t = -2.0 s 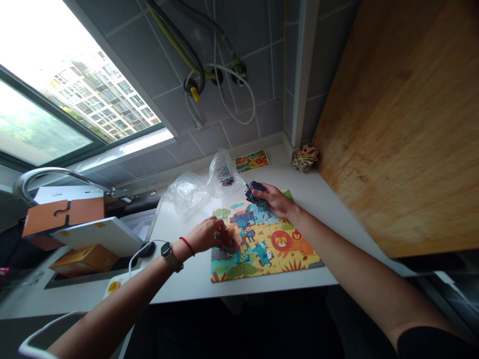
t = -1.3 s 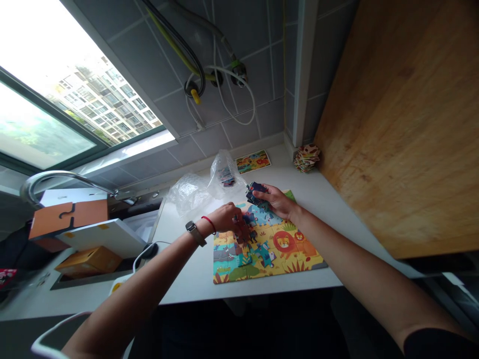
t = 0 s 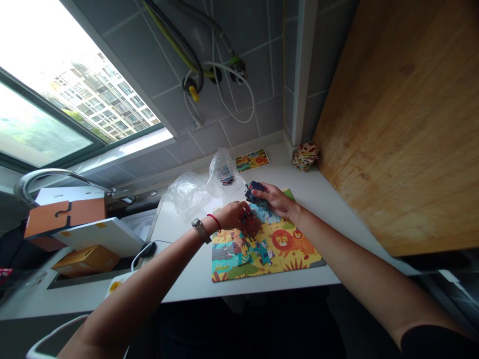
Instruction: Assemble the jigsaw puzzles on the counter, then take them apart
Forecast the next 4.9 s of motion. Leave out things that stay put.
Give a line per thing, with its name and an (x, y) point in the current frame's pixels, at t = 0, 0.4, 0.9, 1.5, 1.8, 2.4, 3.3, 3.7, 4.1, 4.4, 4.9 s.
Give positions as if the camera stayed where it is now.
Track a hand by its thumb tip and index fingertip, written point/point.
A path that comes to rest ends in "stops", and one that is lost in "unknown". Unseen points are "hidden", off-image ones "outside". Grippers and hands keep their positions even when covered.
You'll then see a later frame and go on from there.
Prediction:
stack of dark blue puzzle pieces: (256, 192) (256, 190) (252, 203) (248, 205) (250, 205) (249, 209) (252, 211) (251, 208) (252, 208) (252, 201) (252, 201)
bunch of reddish puzzle pieces: (250, 222) (242, 208) (236, 208) hidden hidden hidden hidden hidden hidden hidden hidden
left hand: (245, 232)/(250, 214) (241, 215)/(238, 207) (243, 215)/(240, 207) (240, 212)/(238, 209) (243, 215)/(245, 208) (254, 222)/(253, 202) (257, 219)/(253, 207) (253, 225)/(247, 204) (238, 266)/(239, 227) (237, 263)/(240, 224) (236, 257)/(239, 232)
right hand: (252, 192)/(252, 188) (253, 190)/(252, 187) (248, 213)/(245, 197) (246, 217)/(240, 196) (247, 218)/(242, 199) (247, 222)/(240, 186) (243, 209)/(240, 187) (246, 221)/(245, 201) (245, 219)/(248, 206) (245, 209)/(249, 198) (244, 209)/(249, 198)

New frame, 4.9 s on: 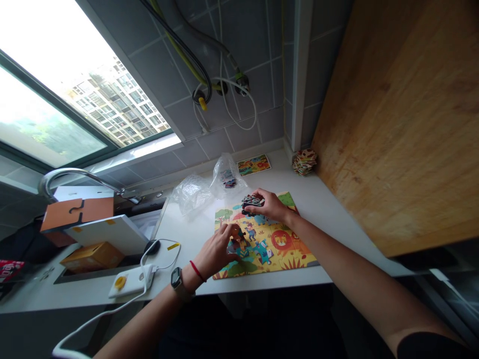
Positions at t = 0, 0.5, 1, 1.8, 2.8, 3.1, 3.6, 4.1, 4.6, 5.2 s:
stack of dark blue puzzle pieces: (252, 201) (253, 201) (252, 202) (249, 211) (250, 211) (250, 212) (253, 210) (251, 207) (251, 207) (253, 200)
light blue puzzle piece: (262, 251) (262, 251) (262, 251) (262, 251) (259, 251) (252, 235) (248, 214) hidden hidden hidden
left hand: (236, 255)/(240, 231) (239, 241)/(241, 239) (241, 263)/(239, 246) (246, 222)/(237, 206) (261, 258)/(256, 242) (252, 234)/(248, 233) (248, 216)/(245, 214) (252, 216)/(239, 194) (250, 199)/(244, 192) (218, 200)/(218, 198)
right hand: (245, 209)/(249, 199) (245, 207)/(250, 198) (244, 207)/(250, 199) (243, 227)/(244, 208) (245, 225)/(242, 200) (246, 225)/(241, 200) (259, 222)/(243, 198) (249, 221)/(243, 199) (250, 218)/(244, 201) (248, 204)/(250, 188)

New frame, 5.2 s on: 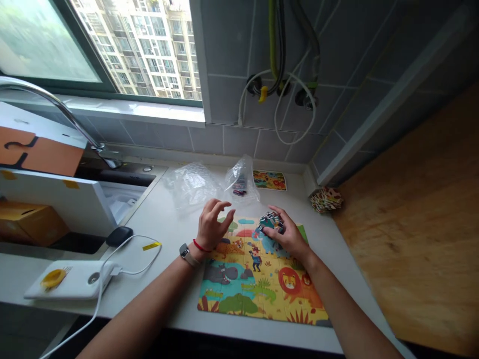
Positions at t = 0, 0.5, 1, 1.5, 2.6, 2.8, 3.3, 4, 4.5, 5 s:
stack of dark blue puzzle pieces: (271, 223) (241, 200) hidden hidden hidden hidden hidden hidden hidden hidden
clear plastic bag with puzzle pieces: (241, 181) (240, 180) (233, 179) (230, 178) (245, 174) stops
left hand: (233, 210)/(233, 207) (230, 210)/(232, 199) (235, 215)/(239, 199) (230, 210)/(210, 182) (214, 200)/(220, 198) (214, 200)/(219, 199) (217, 205)/(222, 203) (224, 224)/(229, 219) (235, 236)/(235, 224) (240, 239)/(238, 225)
right hand: (265, 228)/(268, 207) (237, 191)/(241, 194) unknown

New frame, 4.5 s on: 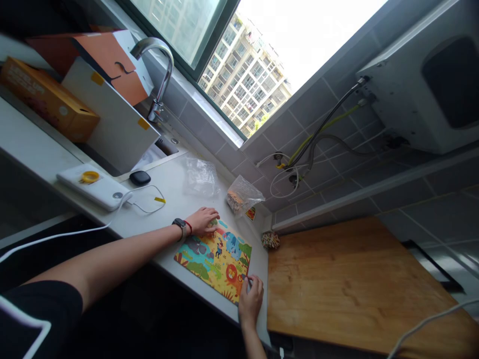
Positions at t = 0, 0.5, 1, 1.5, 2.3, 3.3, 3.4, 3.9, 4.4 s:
stack of green puzzle pieces: hidden hidden hidden hidden hidden (222, 220) (221, 224) (218, 231) (216, 233)
left hand: (218, 228)/(220, 221) (219, 232)/(219, 223) (211, 228)/(220, 220) (212, 222)/(224, 217) (219, 222)/(226, 219) (220, 225)/(223, 221) (219, 228)/(221, 225) (217, 237)/(216, 231) (207, 240)/(217, 229)

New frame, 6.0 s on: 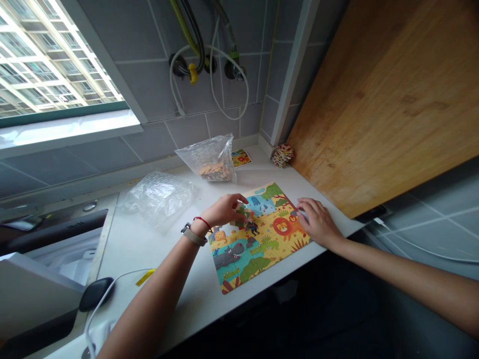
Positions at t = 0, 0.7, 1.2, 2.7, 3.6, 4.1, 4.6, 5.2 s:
stack of green puzzle pieces: (241, 214) (246, 214) (250, 215) (262, 230) (254, 223) (234, 248) stops
left hand: (248, 220)/(247, 205) (248, 231)/(251, 204) (251, 225)/(254, 206) (264, 249)/(258, 227) (258, 245)/(259, 219) (243, 265)/(247, 236) (241, 273)/(251, 236) (240, 272)/(249, 234)
right hand: (299, 213)/(296, 209) (299, 213)/(296, 209) (299, 213)/(296, 210) (299, 213)/(297, 210) (301, 213)/(296, 210) (301, 215)/(299, 211) (290, 221)/(300, 220) (289, 230)/(298, 216)

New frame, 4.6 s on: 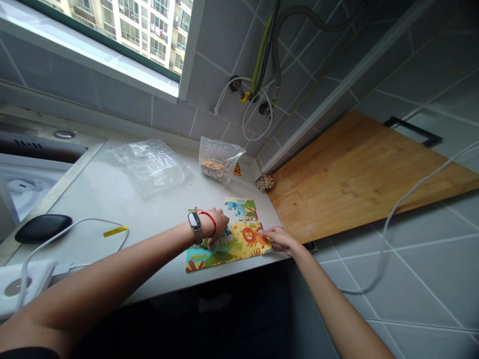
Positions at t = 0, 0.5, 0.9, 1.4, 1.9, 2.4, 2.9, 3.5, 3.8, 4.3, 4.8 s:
stack of orange puzzle pieces: (264, 239) (259, 244) (258, 245) (252, 240) (260, 240) (260, 230) (254, 230) (254, 229) (259, 228) (256, 228) hidden
left hand: (209, 257)/(224, 232) (210, 256)/(224, 230) (211, 259)/(224, 229) (209, 255)/(223, 229) (209, 255)/(224, 229) (207, 251)/(222, 225) (208, 251)/(222, 225) (210, 249)/(223, 227) (211, 243)/(225, 225) (211, 243)/(226, 224) (214, 238)/(229, 220)
right hand: (257, 232)/(263, 235) (254, 238)/(263, 231) (250, 252)/(260, 242) (246, 250)/(257, 234) (253, 241)/(255, 238) (253, 233)/(260, 229) (246, 231)/(248, 227) (244, 233)/(247, 226) (250, 228)/(251, 225) (248, 225)/(248, 224) unknown

